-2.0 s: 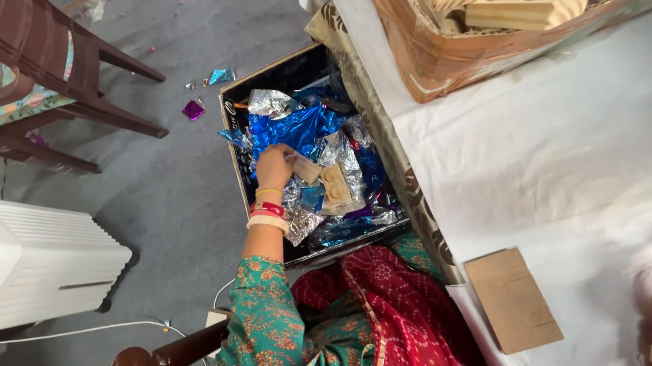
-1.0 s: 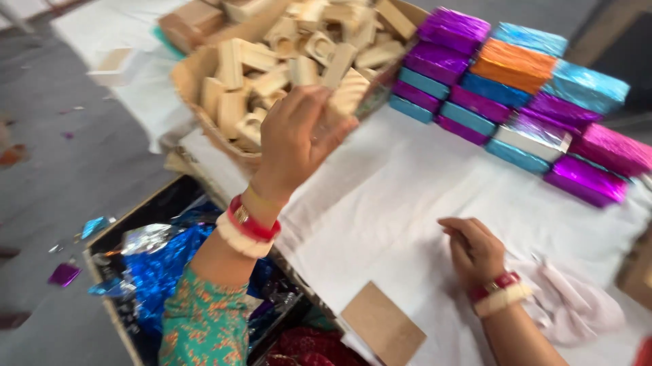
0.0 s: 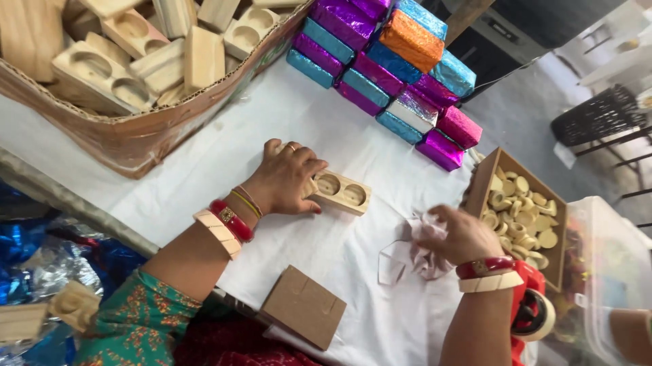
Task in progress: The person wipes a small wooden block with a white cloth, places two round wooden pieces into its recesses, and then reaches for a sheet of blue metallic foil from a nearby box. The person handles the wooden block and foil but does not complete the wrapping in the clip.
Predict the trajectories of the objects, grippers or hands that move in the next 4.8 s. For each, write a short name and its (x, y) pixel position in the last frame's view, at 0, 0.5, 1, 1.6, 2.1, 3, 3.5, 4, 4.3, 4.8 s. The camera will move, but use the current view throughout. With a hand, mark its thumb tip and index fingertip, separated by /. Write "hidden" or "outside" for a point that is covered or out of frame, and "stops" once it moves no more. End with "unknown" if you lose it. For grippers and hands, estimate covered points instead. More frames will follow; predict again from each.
wooden block with two recesses and swivel lid: (328, 188) (327, 176) (333, 184) (326, 175) (332, 192) (323, 173) (340, 181) (320, 190) (361, 193) (365, 165)
white wiping cloth: (423, 249) (355, 203) (353, 210) (358, 207) (372, 185) (373, 215) (408, 212) (399, 181) (489, 181) (441, 203)
left hand: (320, 215)/(325, 166) (325, 195)/(324, 173) (327, 190)/(328, 169) (331, 196)/(330, 167) (336, 200)/(331, 168) (319, 194)/(340, 150) (318, 198)/(344, 163) (333, 205)/(340, 173) (365, 206)/(369, 171) (360, 154)/(381, 166)
right hand: (417, 238)/(429, 214) (364, 191)/(364, 185) (365, 206)/(357, 193) (352, 194)/(363, 198) (365, 181)/(357, 179) (344, 193)/(340, 193) (340, 192)/(344, 194) (357, 173)/(347, 176) (428, 158)/(418, 153) (373, 188)/(379, 158)

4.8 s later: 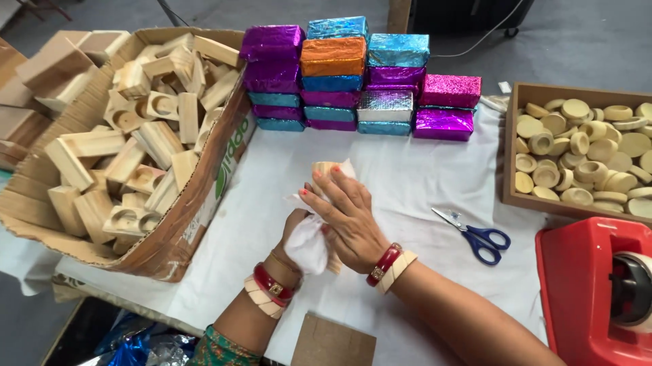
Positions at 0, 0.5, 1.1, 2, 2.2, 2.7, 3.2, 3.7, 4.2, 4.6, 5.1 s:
wooden block with two recesses and swivel lid: (326, 193) (345, 238) (329, 202) (340, 247) (356, 224) (345, 253) (331, 221) (337, 230) (332, 228) (323, 214) (315, 212)
white wiping cloth: (309, 236) (356, 206) (319, 210) (336, 218) (382, 193) (326, 225) (339, 203) (342, 208) (359, 227) (326, 225) (346, 253)
left hand: (308, 189)/(342, 186) (352, 237)/(365, 200) (300, 204)/(341, 181) (316, 224)/(358, 196) (364, 253)/(374, 204) (345, 208)/(340, 174) (303, 192)/(330, 167) (319, 190)/(343, 180) (319, 201)/(331, 172) (294, 188)/(319, 168) (298, 207)/(304, 167)
right hand: (324, 218)/(310, 191) (352, 187)/(348, 177) (329, 202)/(336, 158) (329, 192)/(331, 170) (365, 168)/(364, 158) (340, 197)/(336, 170) (340, 189)/(344, 188) (344, 200)/(335, 195) (346, 201)/(341, 204) (326, 226)/(326, 221) (335, 230)/(330, 230)

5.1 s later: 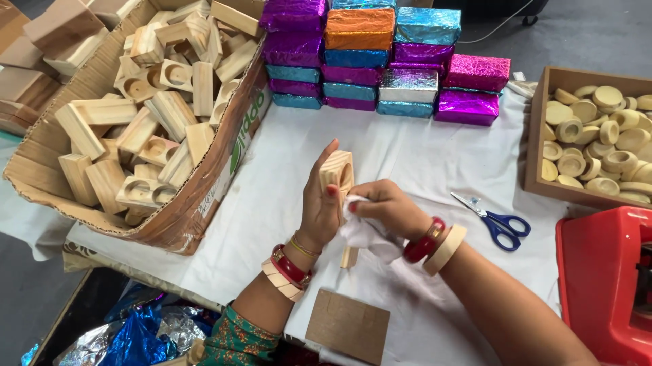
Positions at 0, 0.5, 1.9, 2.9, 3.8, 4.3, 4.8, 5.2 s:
wooden block with two recesses and swivel lid: (339, 188) (315, 178) (370, 151) (328, 164) (336, 166) (326, 170) (339, 172) (326, 168)
white wiping cloth: (367, 232) (334, 217) (358, 187) (335, 210) (341, 216) (338, 212) (335, 217) (345, 221)
left hand: (324, 181)/(329, 142) (294, 164)/(329, 153) (314, 166)/(352, 149) (287, 169)/(335, 161) (299, 169)/(344, 163) (292, 175)/(335, 164) (297, 176)/(344, 170) (283, 165)/(323, 155)
right hand: (356, 208)/(351, 209) (330, 211)/(330, 178) (352, 209)/(342, 197) (352, 212)/(331, 207) (355, 212)/(337, 208) (353, 216)/(333, 205) (345, 214)/(331, 207) (356, 217)/(341, 209)

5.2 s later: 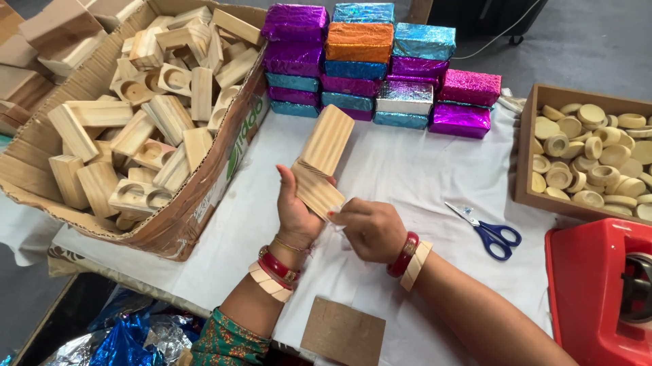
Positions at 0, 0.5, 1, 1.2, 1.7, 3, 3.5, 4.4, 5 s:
wooden block with two recesses and swivel lid: (320, 173) (343, 192) (331, 174) (330, 174) (329, 171) (351, 187) (347, 194) (325, 184) (343, 196)
white wiping cloth: (338, 226) (367, 223) (333, 198) (336, 197) (343, 189) (356, 195) (356, 195) (368, 217) (376, 236)
left hand: (277, 168)/(317, 159) (307, 166)/(326, 163) (290, 168)/(343, 160) (299, 169)/(340, 163) (302, 171)/(314, 143) (331, 178)/(350, 163) (327, 175)/(348, 163) (295, 165)/(316, 149) (319, 188)/(338, 162)
right hand: (349, 222)/(335, 214) (386, 180)/(365, 166) (325, 234)/(323, 214) (340, 232)/(327, 208) (339, 238)/(337, 202) (368, 202)/(357, 188) (355, 203)/(348, 199) (386, 186)/(381, 172) (362, 195)/(360, 163)

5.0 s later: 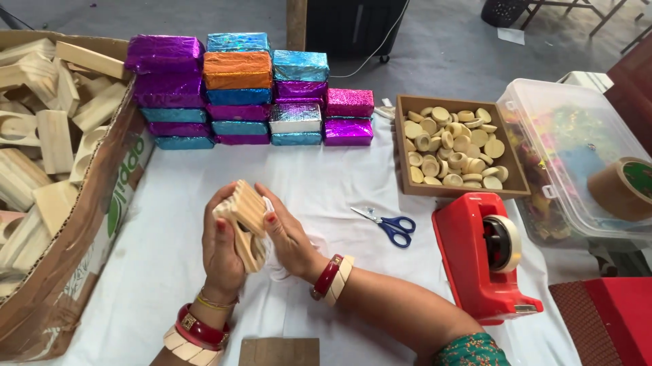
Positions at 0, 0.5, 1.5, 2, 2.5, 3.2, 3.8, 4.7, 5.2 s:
wooden block with two recesses and swivel lid: (244, 222) (194, 197) (260, 220) (247, 224) (247, 221) (224, 210) stops
white wiping cloth: (285, 254) (318, 338) (276, 308) (276, 308) (276, 308) (294, 325) (295, 316) (262, 294) (268, 274)
small round wooden piece: hidden hidden hidden hidden hidden hidden (277, 226) (222, 206) (256, 214)
left hand: (217, 219)/(235, 188) (167, 206)/(153, 179) (262, 241)/(241, 185) (259, 256)/(237, 191) (264, 243)/(259, 207) (323, 297)/(320, 277) (266, 212)/(296, 210) (198, 203)/(222, 187) (243, 216)/(254, 203)
right hand: (266, 217)/(260, 185) (279, 314)/(272, 297) (276, 212)/(276, 181) (273, 228)/(249, 213) (403, 136)/(406, 125) (422, 163)/(428, 154) (281, 215)/(281, 203) (279, 246)/(272, 237) (266, 229)/(263, 219)

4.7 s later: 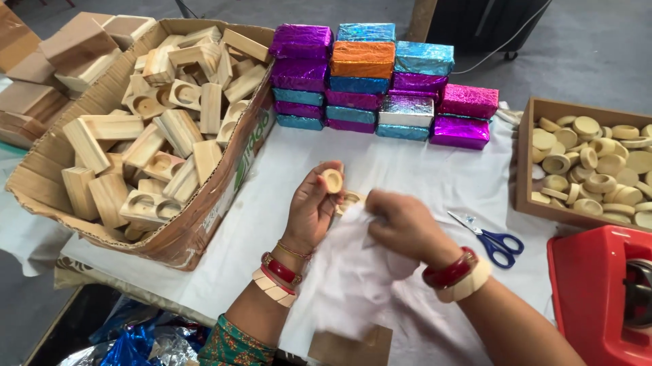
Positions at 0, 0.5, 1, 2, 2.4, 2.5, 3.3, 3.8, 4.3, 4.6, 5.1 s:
white wiping cloth: (351, 269) (364, 252) (370, 242) (369, 234) (366, 230) (366, 231) (368, 236) (373, 243) (371, 247) (377, 248) (360, 325)
small round wooden piece: (331, 181) (360, 195) (366, 198) hidden hidden hidden hidden hidden hidden (357, 189) (366, 206)
left hand: (313, 174)/(334, 164) (348, 194)/(358, 184) (374, 211)/(366, 188) (360, 200)/(370, 196) (355, 195)/(361, 195) (347, 190)/(362, 195) (355, 192)/(365, 177) (358, 198)/(369, 181) (363, 208)/(375, 183) (358, 201)/(359, 170) (365, 218)/(369, 193)
right hand: (374, 230)/(369, 220) (367, 210)/(367, 200) (378, 207)/(374, 198) (374, 203)/(383, 192) (368, 203)/(382, 180) (364, 204)/(380, 185) (378, 202)/(374, 192) (381, 209)/(375, 193) (381, 208)/(372, 197) (388, 204)/(376, 202) (352, 321)/(337, 317)

